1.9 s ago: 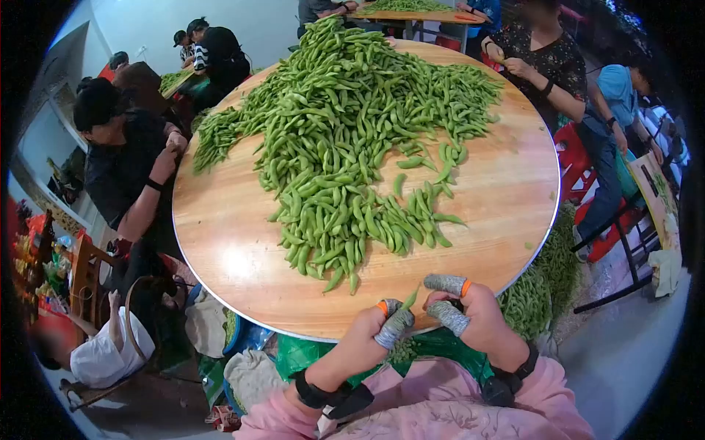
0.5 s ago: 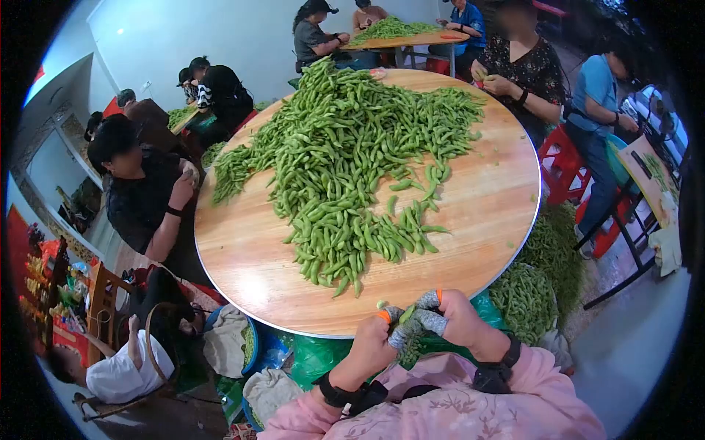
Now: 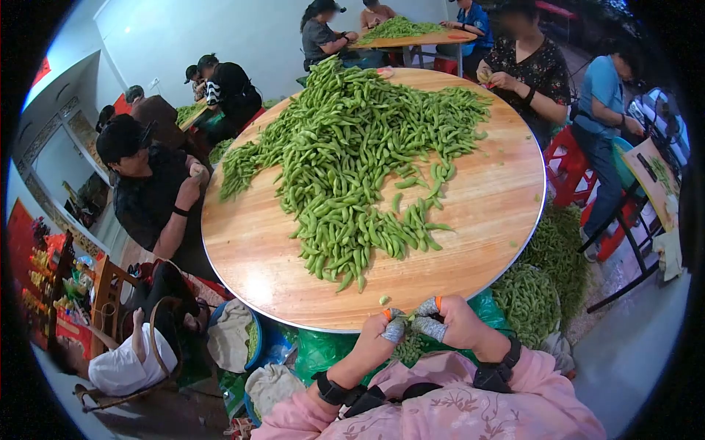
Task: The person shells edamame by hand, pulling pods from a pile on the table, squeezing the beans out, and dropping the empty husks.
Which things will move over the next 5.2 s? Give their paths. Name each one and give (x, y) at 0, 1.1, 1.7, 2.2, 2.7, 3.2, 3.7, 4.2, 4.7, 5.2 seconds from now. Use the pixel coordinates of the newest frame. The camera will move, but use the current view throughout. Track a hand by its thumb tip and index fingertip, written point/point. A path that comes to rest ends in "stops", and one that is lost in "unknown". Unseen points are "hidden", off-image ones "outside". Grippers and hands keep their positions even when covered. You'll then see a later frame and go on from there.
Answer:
green edamame pod: (407, 320) (412, 318) (418, 321) (420, 325) (418, 322) (418, 324) (416, 325) (409, 331) (521, 289) hidden
left hand: (406, 324)/(410, 323) (408, 329)/(406, 324) (412, 334)/(413, 326) (407, 339)/(408, 331) (418, 339)/(416, 324) (416, 335)/(416, 323) (414, 327)/(413, 324) (405, 332)/(413, 326) (400, 320)/(399, 317) (375, 265)/(367, 263)
right hand: (418, 326)/(414, 326) (425, 318)/(417, 320) (423, 324)/(418, 325) (425, 327)/(422, 331) (425, 324)/(423, 326) (424, 325)/(420, 327) (420, 327)/(419, 329) (419, 334)/(416, 332) (520, 294)/(521, 289) (498, 293)/(496, 285)

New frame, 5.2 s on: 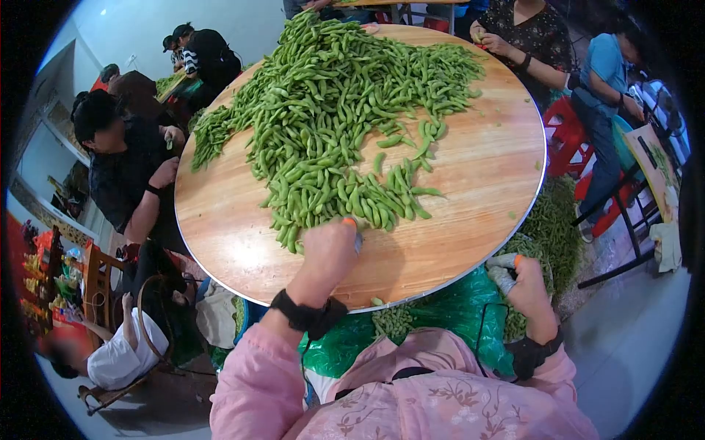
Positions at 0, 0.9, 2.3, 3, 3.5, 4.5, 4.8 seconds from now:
green edamame pod: hidden (381, 261) (403, 295) (403, 294) (408, 295) (404, 297) (408, 303)
left hand: (353, 236)/(345, 234) (384, 275)/(366, 272) (388, 306)/(392, 305) (392, 306)/(397, 293) (396, 304)/(397, 312) (404, 308)/(400, 311) (400, 310)/(398, 306)
right hand: (495, 273)/(493, 263) (427, 289)/(421, 274) (411, 303)/(402, 298) (415, 297)/(408, 295) (414, 299)/(404, 295) (412, 304)/(403, 297) (410, 311)/(400, 304)

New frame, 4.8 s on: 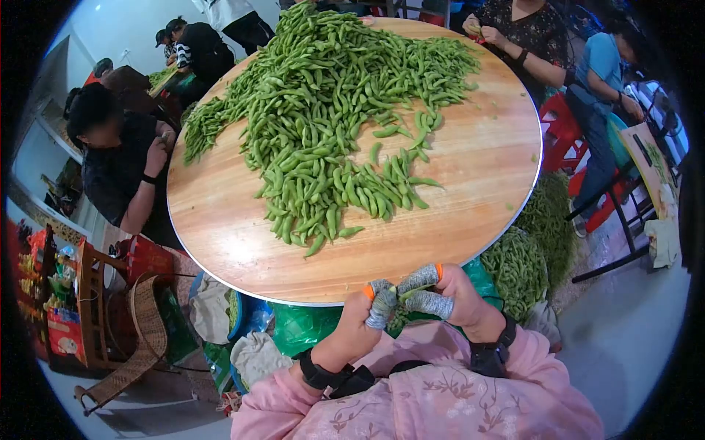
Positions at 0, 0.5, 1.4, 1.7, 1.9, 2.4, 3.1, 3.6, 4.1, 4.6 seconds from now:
green edamame pod: (409, 293) (409, 292) (412, 310) (409, 303) (418, 302) hidden hidden hidden hidden hidden
green edamame pod: (350, 231) (350, 231) (350, 231) (350, 231) (350, 231) (350, 231) (364, 240) (412, 286) (404, 287) (398, 294)
left hand: (400, 301)/(398, 296) (378, 288)/(389, 289) (408, 317)/(406, 275) (412, 327)/(413, 281) (412, 334)/(415, 287) (399, 334)/(404, 305) (353, 249)/(347, 243) (405, 298)/(408, 299) (400, 300)/(398, 291) (386, 295)/(392, 298)
right hand: (411, 301)/(400, 294) (419, 304)/(408, 288) (423, 310)/(409, 294) (419, 318)/(406, 311) (438, 314)/(428, 305) (531, 267)/(529, 258) (447, 289)/(442, 282) (423, 295)/(410, 288) (413, 288)/(408, 291) (407, 307)/(404, 301)

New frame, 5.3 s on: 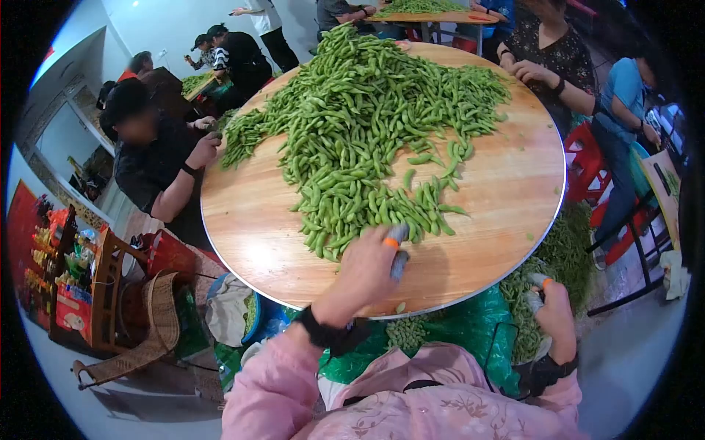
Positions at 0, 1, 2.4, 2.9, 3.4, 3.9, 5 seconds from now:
green edamame pod: hidden hidden (430, 306) (424, 312) (419, 316) (423, 317) hidden
handful of edamame pods: (386, 218) (407, 264) stops
left hand: (400, 257)/(403, 231) (379, 247)/(377, 237) (405, 328)/(410, 314) (417, 328)/(417, 321) (408, 311)/(417, 316) (415, 328)/(418, 328) (403, 300)/(396, 286)
right hand: (531, 296)/(529, 282) (486, 311)/(483, 299) (440, 309)/(431, 311) (437, 315)/(428, 310) (429, 323)/(425, 316) (432, 327)/(426, 320) (431, 302)/(425, 288)

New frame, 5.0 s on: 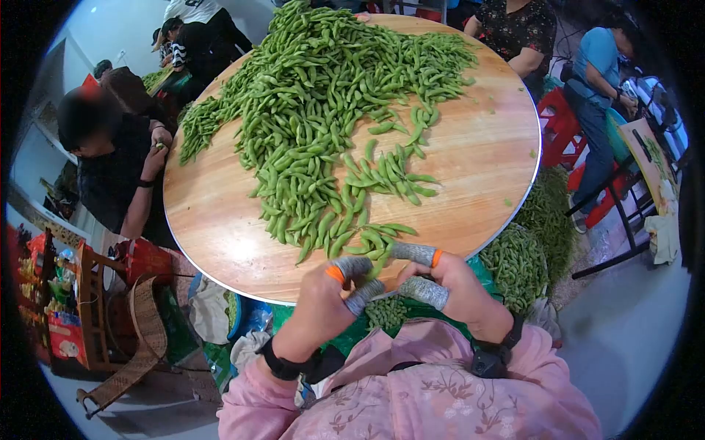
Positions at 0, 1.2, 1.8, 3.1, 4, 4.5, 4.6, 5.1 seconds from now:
green edamame pod: (381, 261) (392, 291) (394, 293) (391, 299) hidden hidden hidden hidden
left hand: (373, 283)/(364, 268) (386, 300)/(387, 300) (392, 304)/(393, 297) (386, 306)/(393, 299) (366, 264)/(364, 248) (372, 273)/(370, 261) (366, 268)/(364, 255) (391, 285)/(395, 287)
right hand: (404, 283)/(395, 268) (401, 297)/(395, 296) (401, 299)/(395, 300) (413, 303)/(405, 292) (413, 307)/(404, 300) (413, 283)/(406, 268) (415, 280)/(407, 266) (407, 286)/(397, 274)

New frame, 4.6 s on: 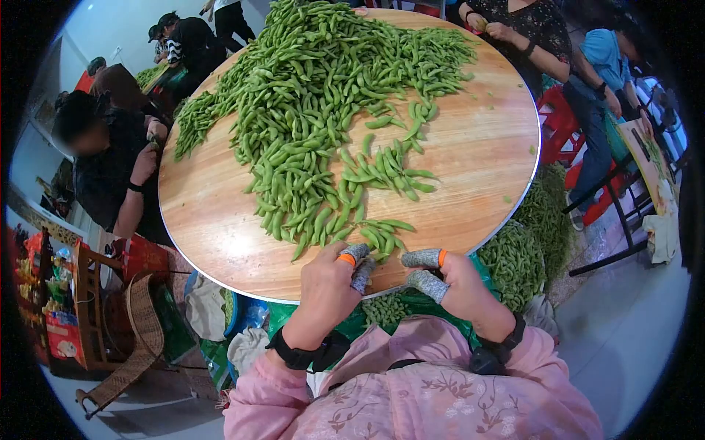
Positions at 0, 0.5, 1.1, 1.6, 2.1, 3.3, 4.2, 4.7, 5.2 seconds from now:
green edamame pod: hidden (394, 278) (397, 291) (397, 293) (470, 261) hidden hidden hidden hidden
green edamame pod: hidden hidden hidden hidden hidden (393, 285) (400, 295) (398, 300) (419, 299)
left hand: (363, 265)/(361, 252) (389, 284)/(393, 285) (393, 302)/(394, 308) (395, 303)/(390, 297) (347, 284)/(347, 273) (388, 298)/(381, 286) (398, 313)/(396, 299) (390, 305)/(391, 296) (411, 312)/(411, 301)
right hand: (413, 278)/(405, 263) (405, 284)/(395, 272) (405, 300)/(397, 295) (406, 300)/(403, 298) (480, 263)/(474, 256) (405, 289)/(394, 287) (409, 298)/(401, 300) (406, 306)/(399, 302) (435, 300)/(424, 290)

